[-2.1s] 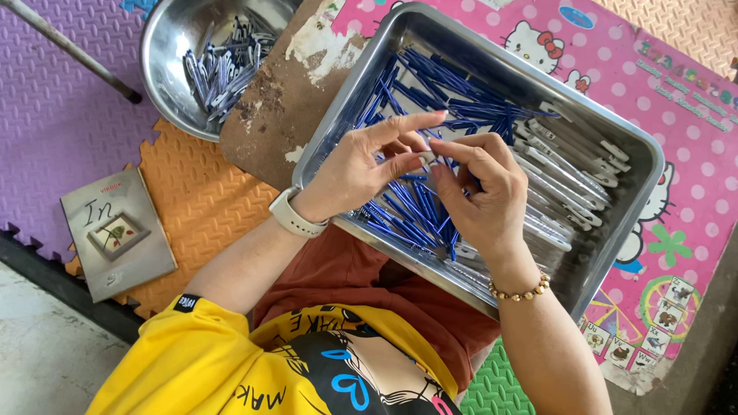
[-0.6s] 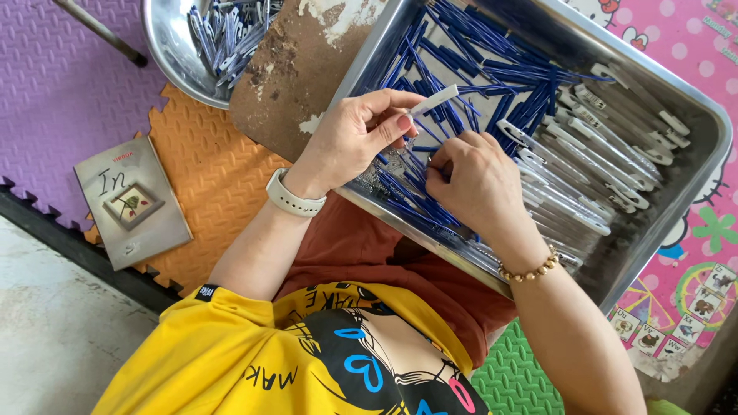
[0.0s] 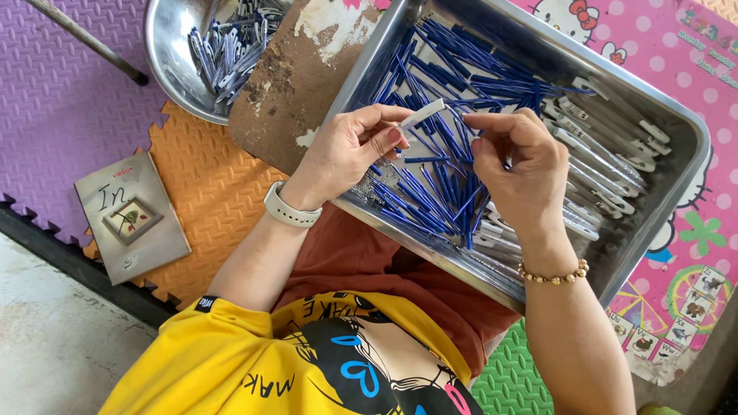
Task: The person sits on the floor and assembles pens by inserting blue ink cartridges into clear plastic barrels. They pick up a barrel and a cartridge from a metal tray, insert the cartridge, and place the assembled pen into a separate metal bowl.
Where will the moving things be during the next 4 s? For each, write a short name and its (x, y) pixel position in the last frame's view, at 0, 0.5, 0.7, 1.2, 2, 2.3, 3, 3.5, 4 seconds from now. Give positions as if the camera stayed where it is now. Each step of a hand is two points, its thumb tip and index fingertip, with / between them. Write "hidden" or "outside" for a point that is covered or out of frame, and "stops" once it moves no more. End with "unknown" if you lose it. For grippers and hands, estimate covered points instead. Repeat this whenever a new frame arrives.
clear pen barrel with white clip: (413, 119) (417, 135) (422, 154) (425, 141) (419, 132) (422, 132) (425, 138) stops
short blue pen plunger: hidden hidden hidden hidden (421, 161) (472, 129) (484, 125) (461, 132) (455, 131)
left hand: (402, 132)/(418, 116) (407, 136)/(423, 125) (411, 154)/(431, 145) (412, 148)/(433, 134) (404, 138)/(424, 122) (407, 138)/(427, 122) (412, 144)/(431, 129) (410, 149)/(426, 137) (414, 151)/(430, 138)
right hand: (479, 142)/(467, 115) (487, 152)/(473, 139) (502, 161)/(476, 157) (471, 126)/(471, 121) (445, 164)/(444, 149) (476, 139)/(472, 128) (481, 128)/(494, 108) (477, 126)/(477, 121) (458, 126)/(457, 126)

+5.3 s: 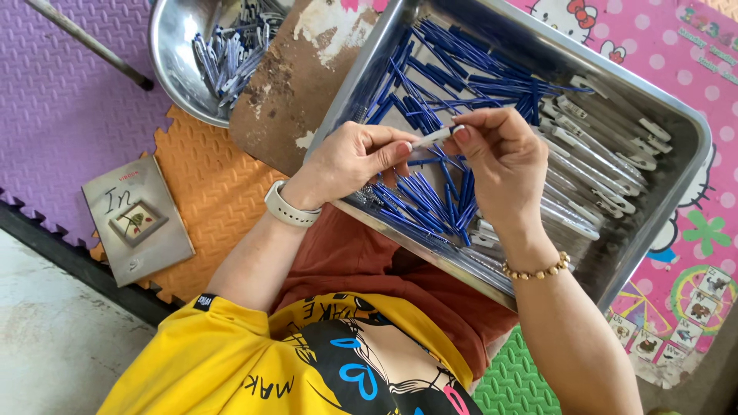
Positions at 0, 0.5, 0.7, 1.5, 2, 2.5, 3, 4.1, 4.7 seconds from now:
clear pen barrel with white clip: (424, 141) (408, 137) (408, 139) (408, 139) (404, 129) (261, 23) hidden hidden hidden
clear pen barrel with white clip: hidden hidden hidden hidden hidden hidden hidden (508, 113) (414, 120)
left hand: (409, 149)/(425, 147) (404, 148)/(421, 145) (412, 159)/(430, 141) (411, 161)/(431, 140) (406, 151)/(423, 130) (262, 41)/(263, 1) (354, 166)/(423, 177) (470, 323)/(510, 282) (402, 135)/(417, 113)
right hand: (460, 125)/(459, 120) (386, 184)/(438, 93) (387, 179)/(435, 92) (390, 180)/(427, 102) (413, 175)/(430, 97) (490, 146)/(489, 129) (493, 136)/(495, 123) (529, 96)/(562, 99) (447, 158)/(455, 139)

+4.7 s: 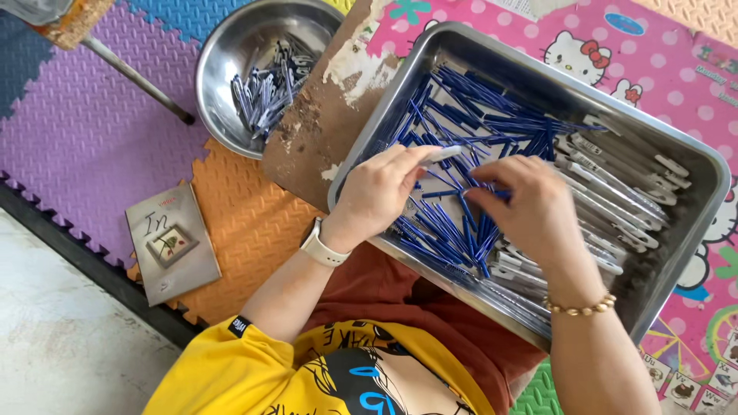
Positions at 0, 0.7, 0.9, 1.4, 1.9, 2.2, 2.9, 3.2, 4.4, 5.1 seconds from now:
clear pen barrel with white clip: (434, 157) (432, 159) (436, 163) (440, 174) (429, 154) (419, 145) (424, 154) (427, 156) (435, 179) (436, 179)
left hand: (422, 171)/(436, 150) (427, 165)/(439, 155) (428, 170)/(442, 162) (431, 179)/(444, 171) (421, 166)/(435, 150) (413, 158)/(425, 148) (415, 164)/(428, 151) (419, 164)/(430, 153) (424, 184)/(443, 175) (422, 185)/(442, 176)
right hand: (466, 192)/(474, 174) (478, 175)/(478, 151) (488, 170)/(496, 137) (491, 167)/(503, 120) (494, 173)/(491, 130) (435, 202)/(424, 187) (435, 197)/(436, 189) (456, 181)/(449, 163) (460, 180)/(462, 176) (469, 173)/(471, 173)

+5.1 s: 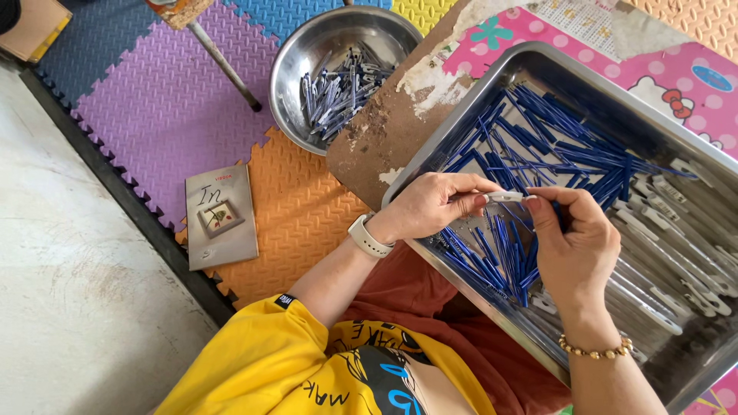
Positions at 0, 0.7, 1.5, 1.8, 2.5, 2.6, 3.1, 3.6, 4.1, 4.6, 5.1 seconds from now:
clear pen barrel with white clip: (497, 197) (496, 195) (492, 189) (493, 190) (493, 177) (494, 178) (492, 176) (493, 177) (489, 184) (493, 192) (490, 191)
short blue pen plunger: hidden hidden (521, 192) (534, 192) (555, 198) hidden hidden hidden hidden hidden hidden
thin blue ink cartridge: hidden hidden hidden hidden hidden hidden hidden hidden hidden (561, 186) (579, 192)
left hand: (484, 200)/(504, 195) (487, 200)/(504, 190) (481, 195)/(497, 186) (482, 196)/(500, 187) (485, 186)/(500, 178) (484, 185)/(499, 176) (483, 182)/(497, 174) (485, 185)/(498, 176) (484, 187)/(496, 181) (490, 199)/(514, 185) (483, 196)/(509, 180)
right hand: (532, 197)/(534, 198) (538, 204)/(526, 179) (527, 210)/(524, 182) (532, 204)/(535, 180) (556, 207)/(538, 187) (532, 211)/(528, 198) (518, 204)/(511, 191) (513, 207)/(512, 188) (527, 201)/(531, 179) (567, 185)/(574, 185) (600, 189)/(603, 190)

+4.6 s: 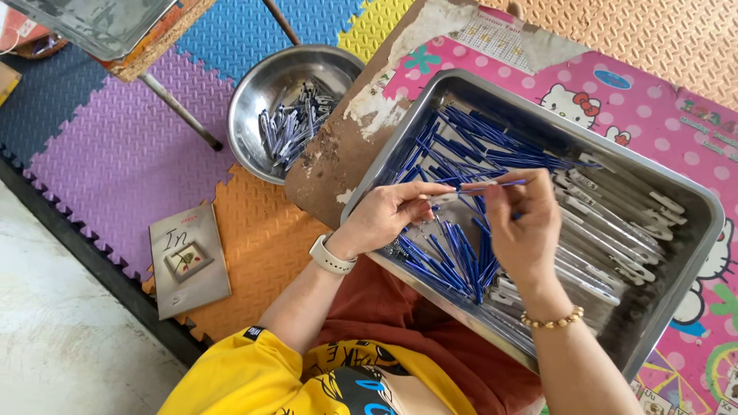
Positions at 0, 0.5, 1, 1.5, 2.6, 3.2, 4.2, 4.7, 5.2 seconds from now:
clear pen barrel with white clip: (436, 198) (434, 198) (434, 197) (434, 196) (435, 201) (436, 194) (440, 203) (440, 200) (450, 195)
thin blue ink cartridge: (490, 186) (503, 188) (511, 190) (510, 188) (464, 196) hidden hidden hidden hidden
right hand: (494, 184)/(501, 183) (518, 184)/(523, 184) (527, 185)/(530, 185) (524, 182)/(530, 182) (479, 188)/(474, 185) (475, 198)/(455, 180) (488, 191)/(505, 168) (491, 188)/(490, 185) (486, 185)/(487, 183)

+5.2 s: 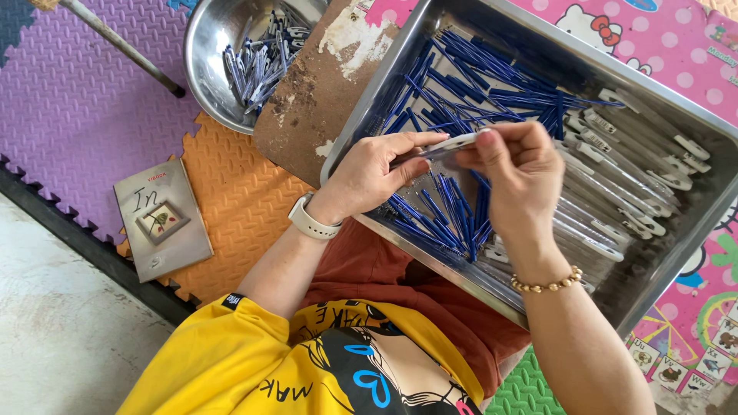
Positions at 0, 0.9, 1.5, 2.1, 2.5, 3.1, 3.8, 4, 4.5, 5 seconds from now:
left hand: (432, 159)/(446, 135) (429, 158)/(447, 147) (431, 158)/(441, 158) (431, 169)/(441, 155) (431, 176)/(445, 150) (430, 178)/(444, 152) (430, 176)/(443, 153) (432, 177)/(445, 152) (432, 177)/(452, 157) (430, 177)/(452, 161)
right hand: (487, 133)/(487, 131) (497, 130)/(495, 124) (458, 147)/(473, 131) (443, 160)/(455, 137) (441, 155)/(469, 122) (441, 165)/(469, 127) (431, 169)/(467, 116) (434, 170)/(466, 121) (485, 134)/(478, 123) (488, 135)/(480, 129)

